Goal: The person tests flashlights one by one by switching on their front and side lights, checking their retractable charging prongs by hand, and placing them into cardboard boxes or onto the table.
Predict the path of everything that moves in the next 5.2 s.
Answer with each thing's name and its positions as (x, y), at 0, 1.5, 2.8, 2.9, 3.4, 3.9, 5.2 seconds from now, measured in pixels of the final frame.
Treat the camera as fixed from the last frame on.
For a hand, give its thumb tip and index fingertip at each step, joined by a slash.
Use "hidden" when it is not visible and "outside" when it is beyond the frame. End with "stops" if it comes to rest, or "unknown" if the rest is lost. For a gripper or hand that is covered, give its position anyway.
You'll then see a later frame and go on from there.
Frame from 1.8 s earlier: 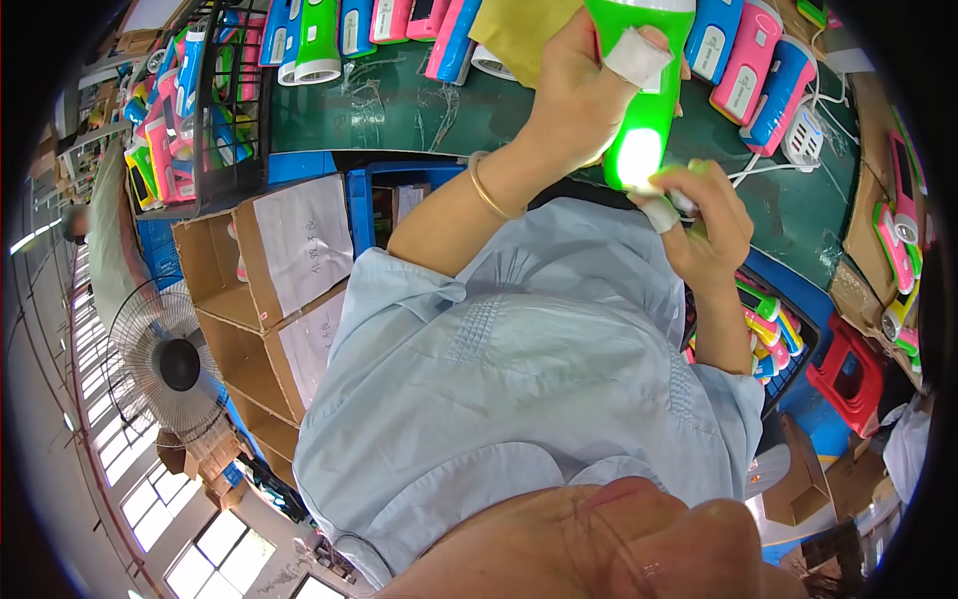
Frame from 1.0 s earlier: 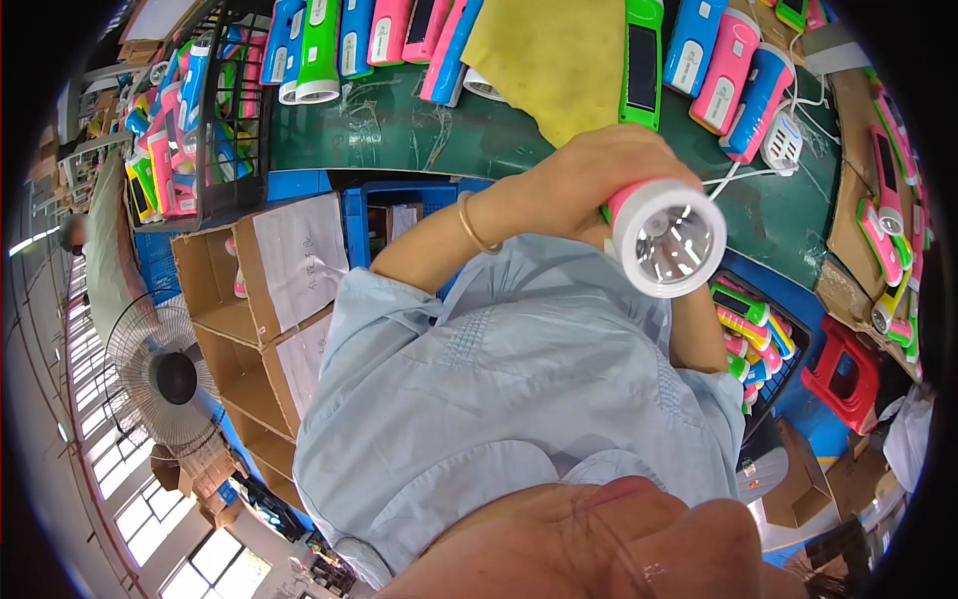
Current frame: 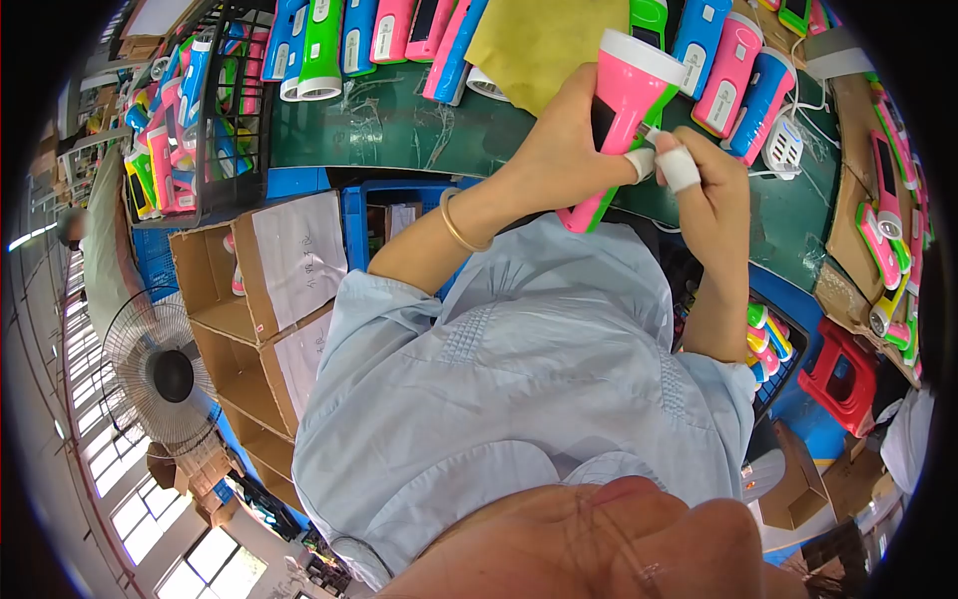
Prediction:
pink and green flashlight: (617, 127) (619, 99) hidden hidden hidden hidden hidden
pink and green flashlight: hidden hidden outside outside hidden (745, 142) (637, 91)
white charging cable: (668, 229) (723, 166) (676, 224) (674, 224) (728, 217) stops
left hand: (651, 164)/(624, 82) (566, 23)/(642, 67) outside outside unknown
right hand: (658, 145)/(656, 155) (618, 142)/(609, 118) (680, 135)/(667, 128) (679, 133)/(667, 126) (659, 152)/(642, 144) (733, 157)/(717, 128) (667, 191)/(663, 179)

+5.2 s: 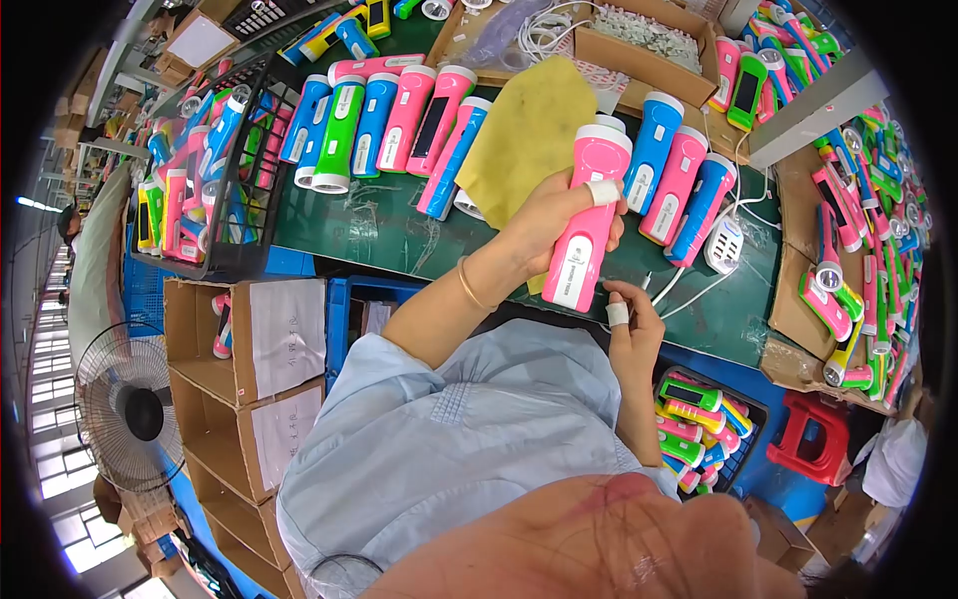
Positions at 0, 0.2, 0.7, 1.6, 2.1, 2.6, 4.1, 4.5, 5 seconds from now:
pink and green flashlight: (587, 217) (589, 228) (578, 251) (553, 229) (545, 216) (543, 201) (540, 217) stops
left hand: (613, 185)/(619, 194) (614, 198)/(617, 202) (591, 251)/(593, 208) (566, 197)/(575, 207) (565, 214)/(565, 196) (563, 206)/(564, 189) (547, 196)/(557, 177) (547, 179)/(561, 184) (548, 181)/(560, 184)
right hand: (613, 297)/(610, 287) (613, 295)/(610, 284) (612, 291)/(608, 281) (655, 241)/(654, 222) (703, 66)/(694, 53) (667, 20)/(671, 18) (573, 233)/(560, 205) (574, 244)/(561, 214) (569, 245)/(559, 210)

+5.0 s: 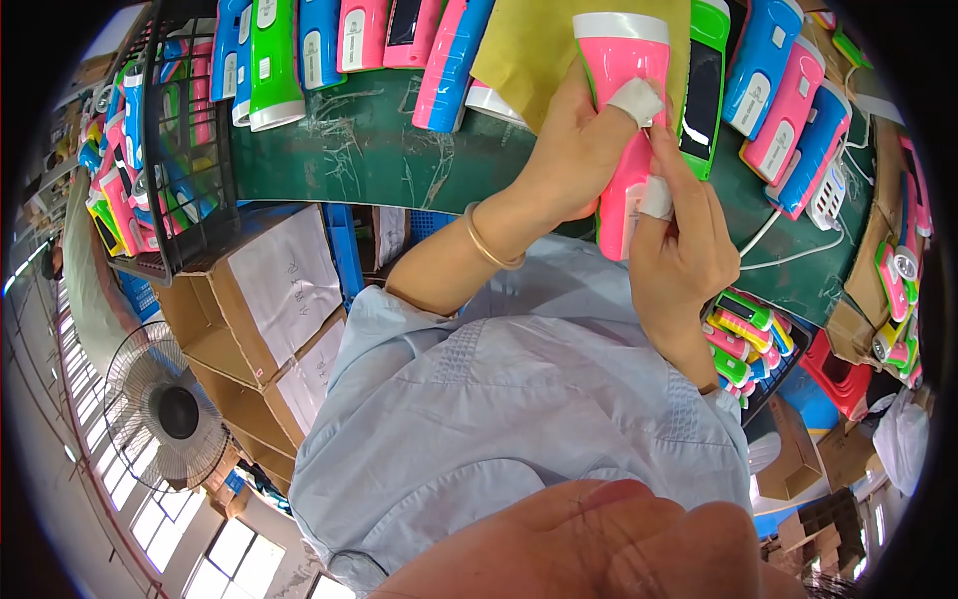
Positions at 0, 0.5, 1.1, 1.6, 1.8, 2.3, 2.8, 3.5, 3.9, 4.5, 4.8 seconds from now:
pink and green flashlight: (626, 135) (631, 121) (650, 156) (646, 150) (645, 148) (640, 128) (679, 211) (681, 220) (671, 202) (667, 197) (664, 194)
small white switch cap: (647, 123) (655, 115) (667, 135) (661, 141) hidden hidden hidden hidden hidden hidden hidden
left hand: (642, 86)/(655, 88) (652, 77)/(650, 63) (656, 99)/(674, 87) (650, 96)/(665, 94) (654, 100)/(664, 90) (658, 106)/(655, 85) (711, 138)/(724, 168) (715, 169)/(730, 168) (708, 161)/(717, 176) (694, 199)/(691, 137) (700, 194)/(696, 135)
right hand: (664, 184)/(659, 136) (661, 165)/(670, 120) (681, 196)/(687, 152) (682, 193)/(683, 154) (681, 194)/(680, 153) (667, 179)/(676, 138) (750, 219)/(750, 198) (696, 228)/(700, 209) (693, 223)/(695, 206) stops

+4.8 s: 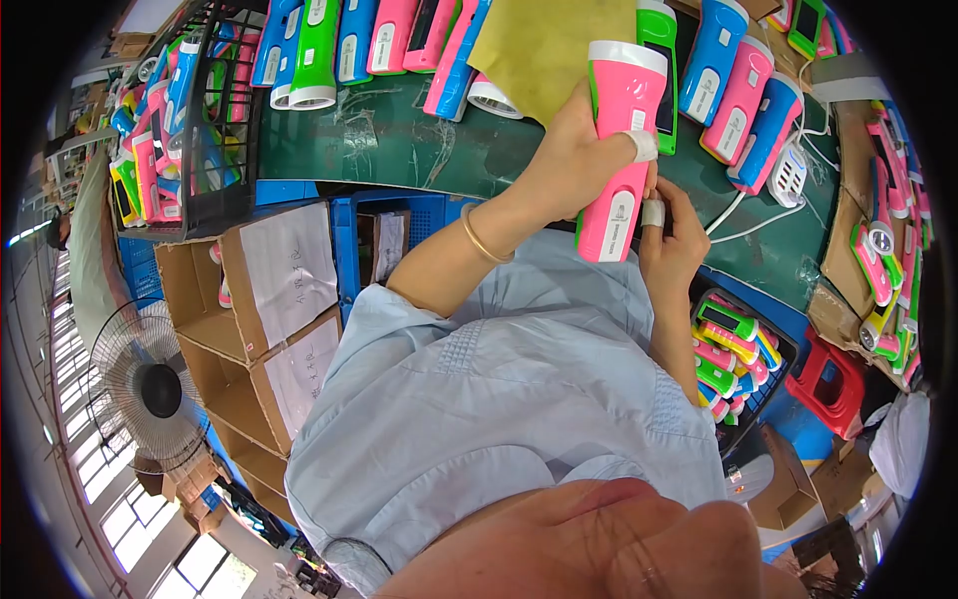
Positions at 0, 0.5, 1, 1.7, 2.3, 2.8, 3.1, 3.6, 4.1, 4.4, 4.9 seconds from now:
pink and green flashlight: (620, 150) (630, 141) (622, 133) (610, 145) (613, 126) (629, 138) (615, 136) (609, 122) (605, 128) (609, 134) (636, 137)
left hand: (648, 144)/(641, 103) (658, 142)/(649, 103) (647, 113)/(642, 98) (623, 94)/(642, 116) (639, 98)/(638, 98) (646, 91)/(660, 104) (631, 90)/(647, 103) (647, 108)/(634, 93) (628, 98)/(636, 108) (640, 123)/(633, 106) (668, 98)/(667, 105)

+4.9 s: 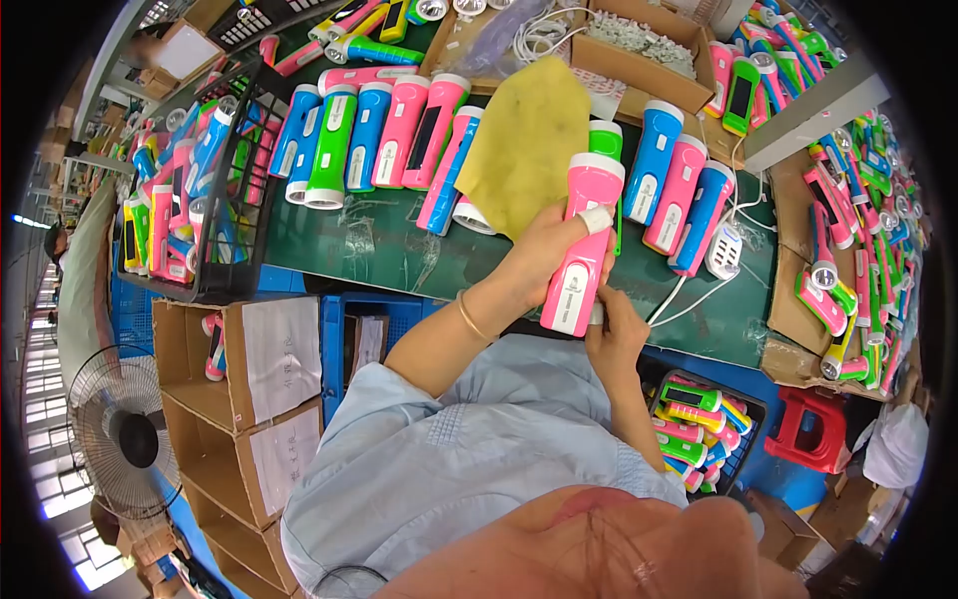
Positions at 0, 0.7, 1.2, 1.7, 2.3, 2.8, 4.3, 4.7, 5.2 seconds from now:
pink and green flashlight: (582, 244) (576, 251) (577, 251) (548, 243) (447, 273) (182, 455) hidden hidden hidden
blue and green flashlight: (376, 51) (376, 51) (376, 51) hidden hidden hidden (359, 45) (362, 48) (551, 139)
white charging cable: (662, 322) (662, 322) (662, 322) (662, 322) (662, 322) (662, 322) (662, 322) (609, 318) (664, 332)
left hand: (605, 210)/(607, 214) (591, 214)/(601, 216) (587, 209)/(600, 224) (556, 215)/(572, 213) (432, 234)/(458, 230) (191, 452)/(173, 458) (404, 40)/(387, 45) (403, 39)/(389, 40) (490, 155)/(525, 148)
right hand: (594, 301)/(596, 287) (592, 302)/(595, 288) (592, 302)/(593, 289) (588, 297)/(587, 283) (583, 298)/(582, 285) (576, 300)/(575, 289) (611, 153)/(605, 132) (611, 294)/(605, 287) (615, 307)/(592, 278)

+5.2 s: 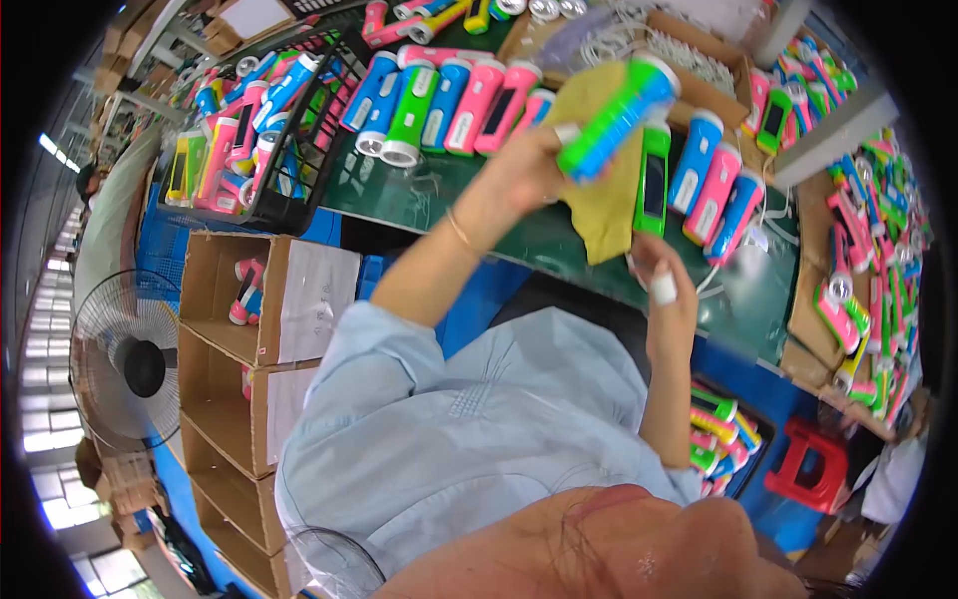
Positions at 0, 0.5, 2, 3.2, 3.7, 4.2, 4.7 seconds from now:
blue and green flashlight: (618, 118) (720, 287) (656, 206) (646, 191) (628, 191) (658, 261) (627, 223)
white charging cable: (704, 292) (704, 292) (704, 292) (654, 245) (691, 284) (705, 263) (662, 303)
left hand: (569, 121)/(596, 123) (597, 304)/(602, 296) (669, 172)/(678, 182) (657, 183)/(659, 180) (624, 150)/(641, 162) (648, 286)/(662, 229) (651, 245)/(626, 194)
right hand: (663, 262)/(642, 242) (733, 297)/(710, 256) (631, 285)/(636, 262) (646, 250)/(656, 238) (633, 328)/(635, 306) (631, 269)/(652, 236) (673, 259)/(660, 265)

